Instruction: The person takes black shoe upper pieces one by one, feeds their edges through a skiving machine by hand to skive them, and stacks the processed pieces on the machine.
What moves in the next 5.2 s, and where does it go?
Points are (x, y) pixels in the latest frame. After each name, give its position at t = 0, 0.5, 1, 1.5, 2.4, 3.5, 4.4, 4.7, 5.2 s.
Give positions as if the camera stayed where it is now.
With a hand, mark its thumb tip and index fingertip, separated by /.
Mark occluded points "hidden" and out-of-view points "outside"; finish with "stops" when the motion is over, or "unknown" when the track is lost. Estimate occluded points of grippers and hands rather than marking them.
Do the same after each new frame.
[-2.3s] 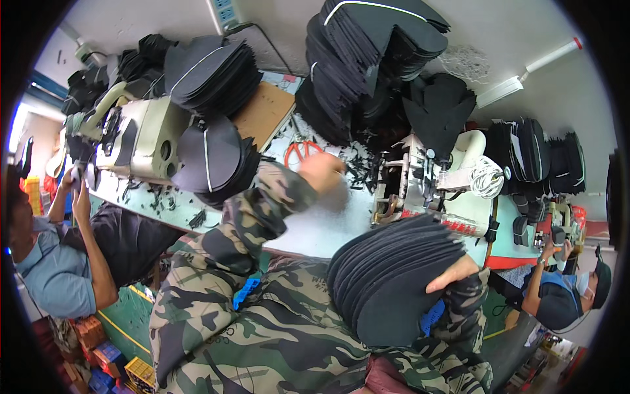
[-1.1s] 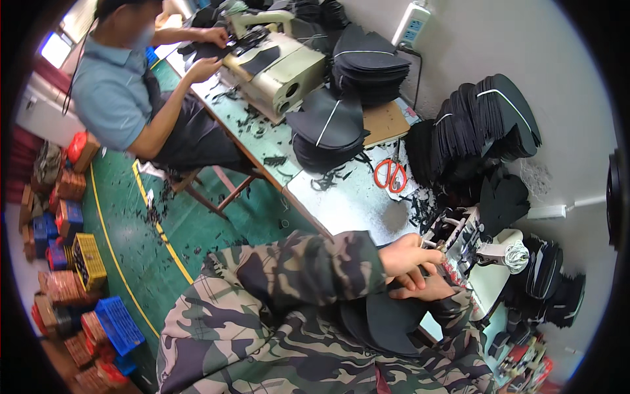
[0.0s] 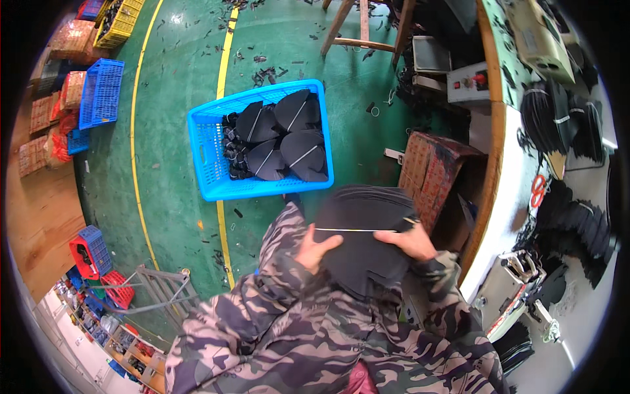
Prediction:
thick bundle of black shoe uppers: (364, 239) (293, 113) (299, 119) (294, 122) (308, 118) hidden hidden hidden hidden
thin stack of black shoe uppers: (558, 113) (558, 113) (558, 113) (558, 113) (558, 113) (549, 114) (504, 279) (491, 293) (499, 301)
left hand: (340, 239)/(330, 221) (279, 126)/(277, 120) (297, 160)/(289, 143) (273, 160)/(271, 144) (303, 195)/(301, 197) (546, 119)/(543, 109) (515, 237)/(522, 235) (488, 245)/(502, 244) (475, 269)/(484, 258)
right hand: (378, 235)/(380, 217) (341, 167)/(346, 159) (304, 158)/(319, 141) (307, 171)/(317, 157) (572, 335)/(576, 340) (450, 289)/(444, 290) (470, 292)/(466, 286) (455, 301)/(453, 297) (477, 308)/(479, 298)

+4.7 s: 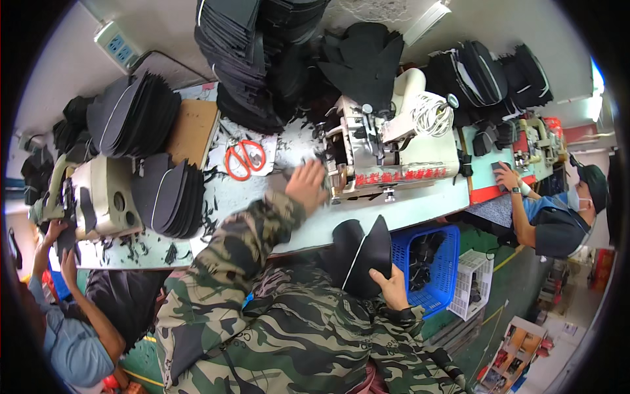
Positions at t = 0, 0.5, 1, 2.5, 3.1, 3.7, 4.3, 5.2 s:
thin stack of black shoe uppers: (356, 258) (374, 264) (398, 280) (363, 190) stops
black shoe upper piece: hidden hidden hidden (417, 211) (420, 185) (407, 163) (446, 162) (477, 134)
left hand: (324, 192)/(319, 169) (336, 268)/(326, 256) (316, 244)/(316, 246) (364, 206)/(362, 200) (352, 175)/(349, 184) (346, 153)/(344, 158) (356, 166)/(351, 174) (271, 180)/(275, 171)
right hand: (371, 271)/(371, 260) (372, 268)/(367, 254) (402, 266)/(394, 253) (393, 228)/(380, 213) (380, 206)/(371, 189) (358, 194)/(350, 175) (425, 178)/(423, 163) (400, 202)/(398, 189)

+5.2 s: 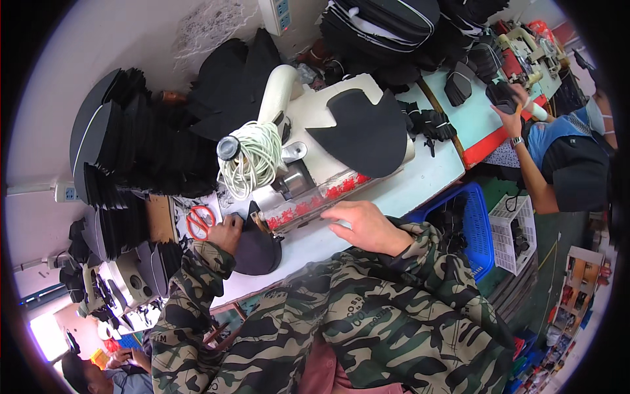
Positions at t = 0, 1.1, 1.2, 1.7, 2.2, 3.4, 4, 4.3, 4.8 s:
black shoe upper piece: hidden (257, 250) (257, 239) (339, 193) (399, 99) (367, 133) stops
black shoe upper piece: hidden hidden hidden hidden hidden (275, 254) (260, 261) (255, 246) (287, 233)
left hand: (233, 228)/(233, 219) (250, 209)/(253, 217) (251, 208)/(253, 207) (287, 217)/(293, 215) (237, 203)/(232, 199) (278, 249)/(278, 250) (260, 224)/(264, 232) (257, 210)/(257, 221) (283, 201)/(284, 206)
right hand: (333, 226)/(328, 212) (273, 248)/(257, 229) (275, 240)/(260, 220) (367, 192)/(360, 179) (425, 140)/(409, 110) (323, 235)/(311, 229) (289, 242)/(278, 228) (283, 244)/(274, 228) (309, 226)/(298, 216)

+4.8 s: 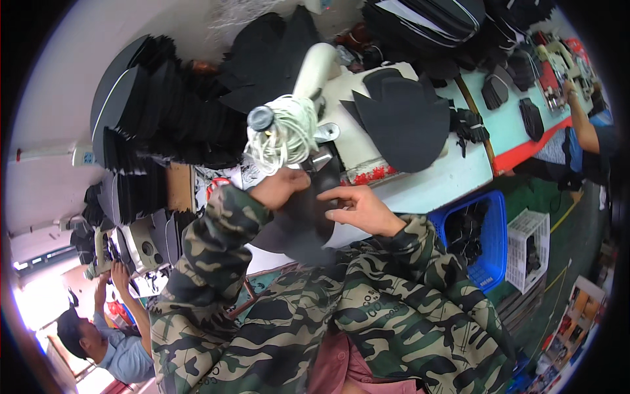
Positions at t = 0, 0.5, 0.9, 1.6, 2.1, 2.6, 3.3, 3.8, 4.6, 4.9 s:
black shoe upper piece: (310, 215) (358, 189) (337, 183) (401, 119) (401, 119) (401, 119) (401, 119) hidden hidden hidden
black shoe upper piece: hidden hidden hidden hidden (267, 248) (271, 230) (369, 180) (397, 146) (401, 125) (401, 125)
black shoe upper piece: hidden hidden hidden hidden hidden hidden hidden hidden (295, 253) (303, 233)
left hand: (310, 181)/(309, 187) (301, 181)/(307, 179) (297, 176)/(298, 184) (262, 209)/(263, 194) (279, 238)/(281, 229) (278, 187)/(281, 200) (308, 198)/(316, 194) (287, 174)/(286, 180) (288, 252)/(287, 248) (297, 199)/(292, 209)
right hand: (333, 210)/(323, 198) (389, 181)/(383, 162) (370, 182)/(366, 160) (387, 160)/(382, 143) (352, 239)/(339, 229) (295, 232)/(280, 211) (395, 186)/(389, 171) (426, 159)/(413, 136) (346, 241)/(332, 232) (319, 226)/(310, 210)

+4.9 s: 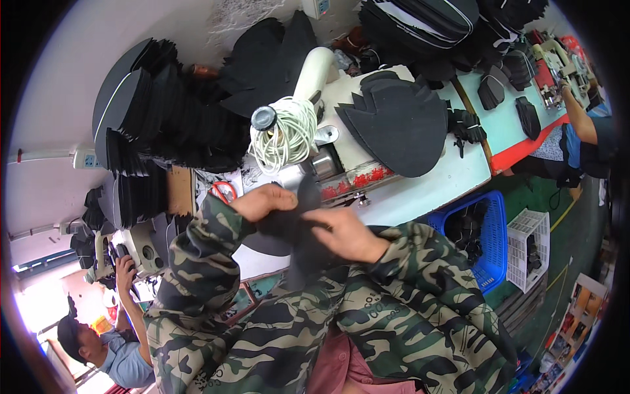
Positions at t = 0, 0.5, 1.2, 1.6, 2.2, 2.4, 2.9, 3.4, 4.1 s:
black shoe upper piece: (307, 234) (317, 208) (347, 178) (464, 105) (410, 129) stops
black shoe upper piece: hidden hidden hidden hidden hidden hidden (309, 232) (285, 214) (356, 180)
left hand: (302, 200)/(297, 210) (307, 191)/(311, 182) (299, 178)/(301, 185) (267, 188)/(263, 179) (266, 207)/(266, 202) (264, 211)/(260, 201) (293, 209)/(294, 214) (299, 171)/(301, 180) (305, 183)/(305, 185)
right hand: (324, 227)/(315, 211) (333, 213)/(322, 199) (365, 182)/(359, 165) (465, 156)/(457, 130) (358, 209)/(353, 196) (351, 218)/(345, 206) (327, 232)/(316, 218) (317, 222)/(307, 202) (375, 180)/(371, 164)

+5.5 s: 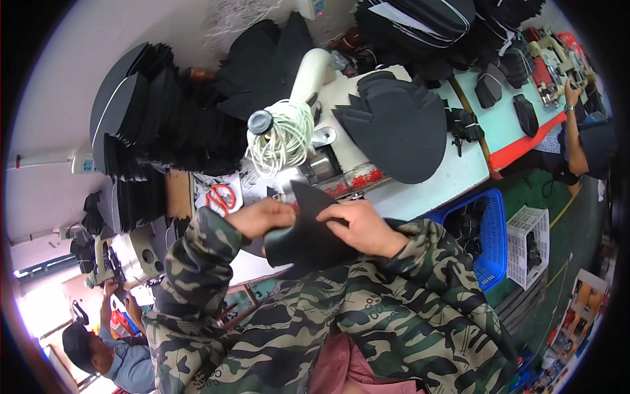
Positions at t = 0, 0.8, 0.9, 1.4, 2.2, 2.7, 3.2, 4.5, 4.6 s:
black shoe upper piece: (307, 232) (336, 204) (351, 196) (351, 174) (373, 162) (389, 129) stops
black shoe upper piece: hidden hidden hidden hidden hidden hidden (313, 243) (326, 206) (340, 200)
left hand: (290, 220)/(287, 225) (306, 194)/(312, 195) (305, 199)/(315, 200) (297, 175)/(299, 186) (294, 176)/(297, 183) (258, 224)/(255, 209) (296, 246)/(292, 244) (307, 189)/(311, 194) (304, 191)/(312, 192)
right hand: (327, 231)/(314, 220) (362, 198)/(353, 188) (380, 190)/(373, 178) (380, 174)/(373, 152) (394, 153)/(401, 107) (379, 166)/(382, 134) (350, 242)/(340, 233) (349, 201)/(341, 191) (366, 194)/(357, 183)

